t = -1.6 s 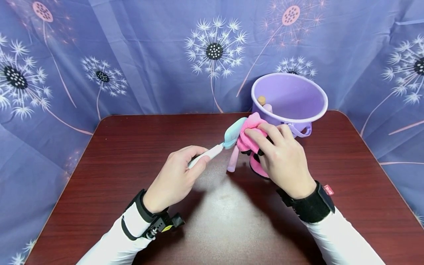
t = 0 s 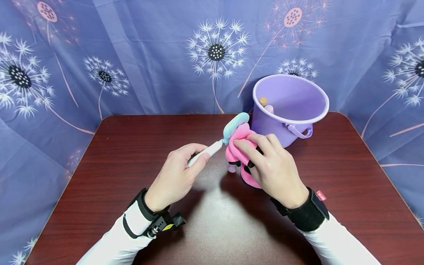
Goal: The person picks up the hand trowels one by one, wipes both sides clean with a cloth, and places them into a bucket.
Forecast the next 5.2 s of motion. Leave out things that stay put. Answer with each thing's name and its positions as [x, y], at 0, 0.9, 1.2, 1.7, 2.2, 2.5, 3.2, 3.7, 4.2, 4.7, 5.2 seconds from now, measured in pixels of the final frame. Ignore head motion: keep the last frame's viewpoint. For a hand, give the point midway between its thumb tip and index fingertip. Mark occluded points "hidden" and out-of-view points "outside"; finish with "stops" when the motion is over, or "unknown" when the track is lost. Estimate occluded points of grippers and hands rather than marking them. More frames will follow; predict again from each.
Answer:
pink cloth with black trim: [241, 149] [233, 158] [235, 157] [244, 148] [251, 143] [253, 141] [254, 140] [253, 142] [250, 142] [239, 147] [238, 152]
right hand: [245, 150] [235, 162] [237, 160] [249, 148] [258, 138] [262, 136] [263, 135] [259, 139] [258, 141] [245, 153] [242, 156]

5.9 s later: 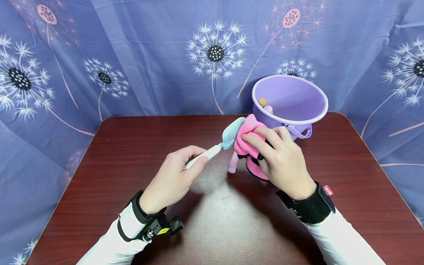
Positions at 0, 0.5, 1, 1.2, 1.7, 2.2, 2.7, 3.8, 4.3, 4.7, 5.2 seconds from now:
light blue trowel with white handle: [220, 146] [221, 146] [220, 145] [219, 143] [218, 140] [216, 133] [220, 101] [281, 89] [293, 103] [287, 117] [283, 116]
pink cloth with black trim: [249, 141] [254, 139] [249, 142] [244, 146] [233, 159] [233, 164] [233, 167] [230, 174] [230, 176] stops
left hand: [211, 159] [211, 159] [210, 158] [209, 157] [209, 154] [206, 145] [210, 112] [280, 86] [291, 95] [288, 105] [291, 110]
right hand: [255, 142] [262, 135] [257, 140] [249, 146] [237, 162] [238, 168] [239, 173] [239, 180] stops

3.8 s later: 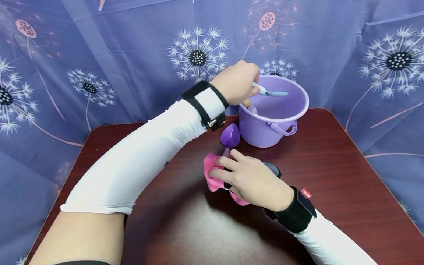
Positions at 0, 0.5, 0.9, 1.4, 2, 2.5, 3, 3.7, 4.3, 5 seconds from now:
light blue trowel with white handle: [260, 89] [274, 102] [270, 115] [266, 115] [260, 114] stops
pink cloth with black trim: [216, 174] [216, 177] [215, 178] [215, 178] [218, 173] [226, 164] [238, 157] [239, 156] [237, 157] [233, 152]
purple trowel with pink handle: [227, 148] [227, 148] [227, 148] [227, 148] [227, 148] [227, 148] [227, 148] [224, 148] [216, 146] [189, 131]
left hand: [259, 86] [272, 94] [271, 104] [274, 109] [260, 92] [218, 92] [212, 131] [228, 152] [220, 154] [196, 143]
right hand: [225, 180] [227, 180] [227, 181] [227, 181] [229, 179] [233, 167] [245, 156] [245, 155] [244, 155] [240, 151]

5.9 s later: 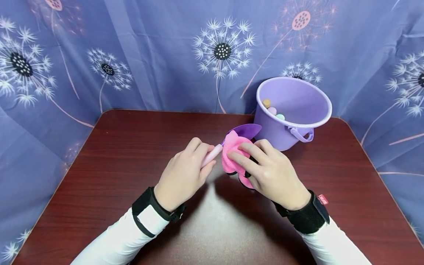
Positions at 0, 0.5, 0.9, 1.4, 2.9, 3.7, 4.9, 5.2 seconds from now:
pink cloth with black trim: [237, 155] [245, 149] [255, 143] [260, 140] [239, 152] [254, 142] [255, 143] [247, 148]
right hand: [240, 159] [246, 152] [261, 141] [266, 135] [241, 156] [257, 144] [259, 140] [252, 148]

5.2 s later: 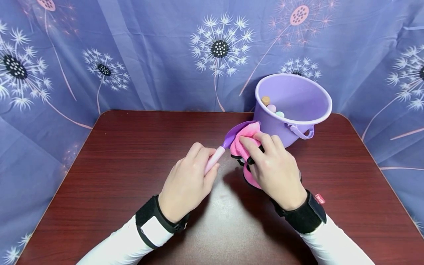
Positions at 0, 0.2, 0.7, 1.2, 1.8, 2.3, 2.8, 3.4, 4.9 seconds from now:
pink cloth with black trim: [246, 146] [243, 149] [236, 152] [241, 149] [258, 140] [263, 139] [258, 140] [244, 147] [254, 140]
right hand: [251, 147] [247, 151] [240, 157] [244, 154] [261, 141] [267, 137] [262, 141] [246, 151] [253, 144]

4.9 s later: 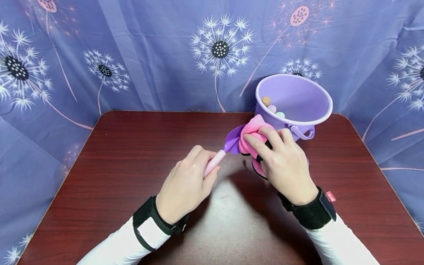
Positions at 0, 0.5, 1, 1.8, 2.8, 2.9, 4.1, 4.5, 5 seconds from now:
pink cloth with black trim: [254, 141] [263, 135] [262, 136] [243, 149] [236, 153] [236, 153] [258, 138] [260, 138] [257, 139]
purple trowel with pink handle: [225, 150] [225, 150] [223, 148] [221, 144] [214, 138] [215, 140] [220, 153] stops
left hand: [219, 165] [218, 165] [218, 162] [215, 158] [207, 146] [208, 147] [211, 162] stops
right hand: [254, 144] [266, 136] [266, 136] [245, 152] [240, 160] [239, 159] [262, 137] [265, 135] [262, 138]

